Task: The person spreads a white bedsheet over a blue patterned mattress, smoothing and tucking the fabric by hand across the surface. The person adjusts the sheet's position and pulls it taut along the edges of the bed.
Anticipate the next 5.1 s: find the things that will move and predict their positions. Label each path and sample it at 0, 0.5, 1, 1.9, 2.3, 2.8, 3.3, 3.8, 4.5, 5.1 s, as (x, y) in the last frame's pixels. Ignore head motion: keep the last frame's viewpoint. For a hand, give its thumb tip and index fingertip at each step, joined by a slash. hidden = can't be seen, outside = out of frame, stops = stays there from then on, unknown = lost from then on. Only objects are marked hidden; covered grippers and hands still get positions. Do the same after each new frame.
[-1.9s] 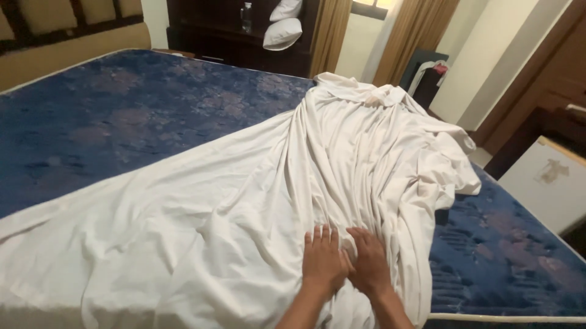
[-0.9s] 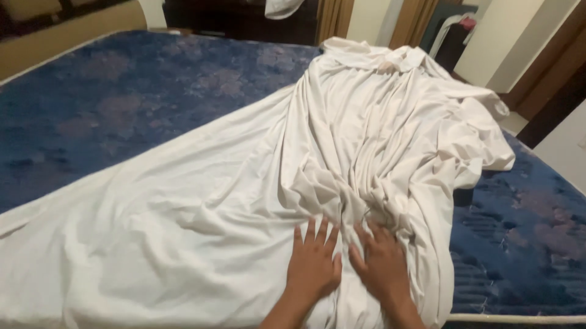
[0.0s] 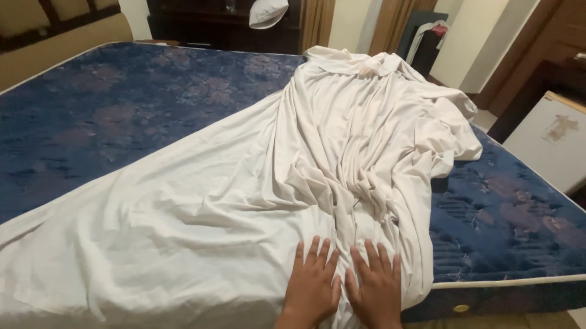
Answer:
white bedsheet: (302, 174) (303, 161) (301, 174) (305, 162) (300, 164) (295, 176) (296, 177) (295, 171) (296, 177) (293, 176)
left hand: (341, 281)/(336, 250) (366, 263)/(356, 233) (369, 268)/(357, 237) (397, 256)/(386, 226) (402, 243)/(392, 219) (379, 268)/(376, 243) (346, 274)/(337, 244) (339, 250)/(323, 219) (333, 232)/(321, 209) (296, 245)/(289, 220)
right hand: (349, 273)/(355, 247) (376, 254)/(377, 232) (405, 258)/(403, 239) (400, 251)/(402, 229) (402, 238)/(402, 220) (423, 245)/(426, 234) (361, 268)/(367, 245) (366, 245)/(368, 225) (375, 226)/(375, 220) (310, 245)/(317, 223)

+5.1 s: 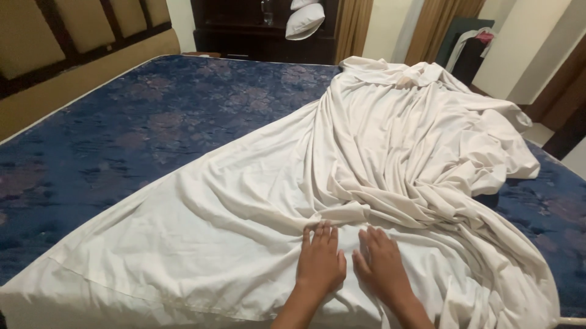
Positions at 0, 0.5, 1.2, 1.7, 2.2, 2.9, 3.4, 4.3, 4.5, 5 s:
white bedsheet: (341, 183) (333, 182) (307, 181) (280, 169) (258, 174) (283, 182) (298, 191) (297, 191) (299, 186) (302, 186)
left hand: (342, 253)/(335, 227) (339, 252)/(332, 227) (243, 222)/(235, 202) (209, 213)/(198, 193) (178, 200)/(169, 187) (196, 219)/(182, 200) (234, 246)/(226, 228) (247, 232)/(234, 207) (251, 228)/(237, 202) (242, 234)/(245, 226)
right hand: (356, 255)/(364, 232) (352, 249)/(359, 227) (256, 223)/(262, 203) (224, 220)/(233, 197) (195, 206)/(201, 186) (218, 222)/(221, 201) (261, 254)/(271, 231) (280, 239)/(283, 215) (283, 240)/(285, 215) (292, 241)/(292, 224)

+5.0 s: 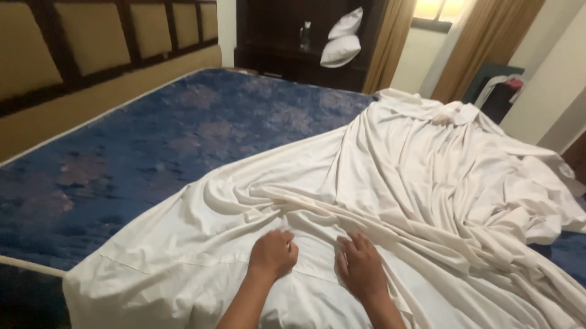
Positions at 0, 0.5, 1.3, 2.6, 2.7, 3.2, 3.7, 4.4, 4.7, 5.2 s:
white bedsheet: (362, 201) (362, 196) (355, 199) (398, 157) stops
left hand: (291, 243)/(291, 236) (291, 254)/(286, 234) (286, 257)/(284, 238) unknown
right hand: (340, 254)/(340, 238) (333, 249)/(337, 233) (330, 257)/(335, 240) (343, 246)/(348, 222) (356, 228)/(360, 205) (410, 147)/(416, 119) (467, 137)/(464, 110) (493, 68)/(482, 34) (574, 66)/(558, 35) outside

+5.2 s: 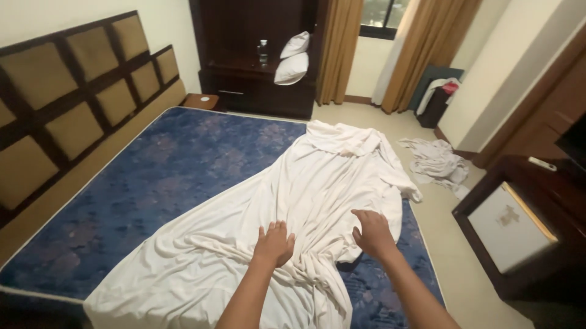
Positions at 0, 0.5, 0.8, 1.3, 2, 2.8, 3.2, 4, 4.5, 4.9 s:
left hand: (293, 236)/(282, 221) (301, 232)/(290, 218) (313, 227)/(301, 212) (346, 232)/(329, 218) (355, 240)/(337, 226) (355, 230)/(335, 220) (375, 228)/(354, 218) (364, 234)/(341, 222) (361, 243)/(336, 234) (379, 245)/(354, 240)
right hand: (354, 228)/(353, 210) (359, 233)/(354, 218) (370, 228)/(366, 212) (397, 224)/(390, 210) (393, 225)/(388, 211) (395, 210)/(387, 190) (410, 212)/(402, 191) (404, 218)/(393, 198) (401, 216)/(384, 202) (402, 215)/(387, 200)

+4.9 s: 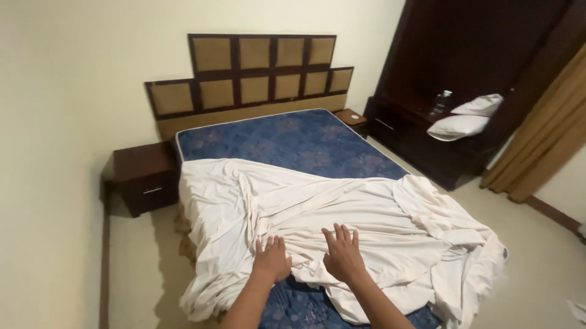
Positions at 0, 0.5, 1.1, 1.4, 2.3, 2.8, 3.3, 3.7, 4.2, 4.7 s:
white bedsheet: (320, 218) (320, 218) (320, 218) (320, 218) (320, 218) (320, 218) (320, 218) (320, 218) (315, 230) (317, 237)
left hand: (290, 258)/(279, 236) (295, 270)/(282, 248) (289, 271)/(279, 248) (283, 257)/(271, 238) (293, 240)/(278, 225) (281, 246)/(270, 228) (280, 256)/(269, 237) (283, 266)/(270, 245) (286, 278)/(274, 255) (287, 291)/(276, 269)
right hand: (329, 255)/(326, 228) (333, 268)/(334, 240) (322, 274)/(327, 245) (318, 257)/(319, 230) (329, 228)/(322, 207) (310, 243)/(305, 222) (290, 253)/(290, 233) (284, 261)/(287, 242) (288, 271)/(290, 255) (287, 276)/(291, 263)

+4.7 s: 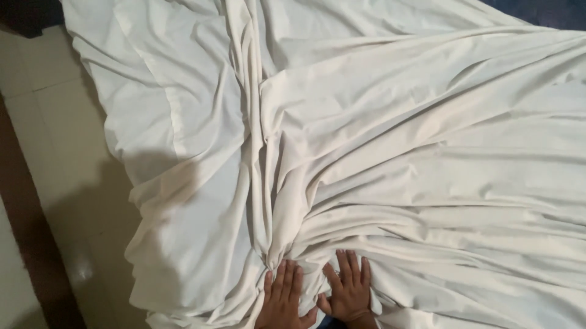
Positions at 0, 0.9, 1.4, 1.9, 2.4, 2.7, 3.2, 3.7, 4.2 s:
white bedsheet: (366, 174) (359, 175) (356, 183) (360, 185) (368, 176) (369, 177) (366, 170) (356, 179) (352, 178)
left hand: (315, 306)/(296, 268) (309, 307)/(294, 266) (318, 307)/(301, 268) (318, 313)/(304, 275) (316, 304)/(320, 279) outside/(319, 303) outside/(320, 304) (270, 236)/(249, 205) (269, 244)/(249, 213)
right hand: (319, 291)/(328, 263) (314, 292)/(325, 265) (324, 290)/(333, 262) (327, 296)/(335, 271) (331, 298)/(336, 277) (331, 324)/(338, 300) outside/(347, 298) (307, 244)/(313, 214) (304, 242)/(307, 209)

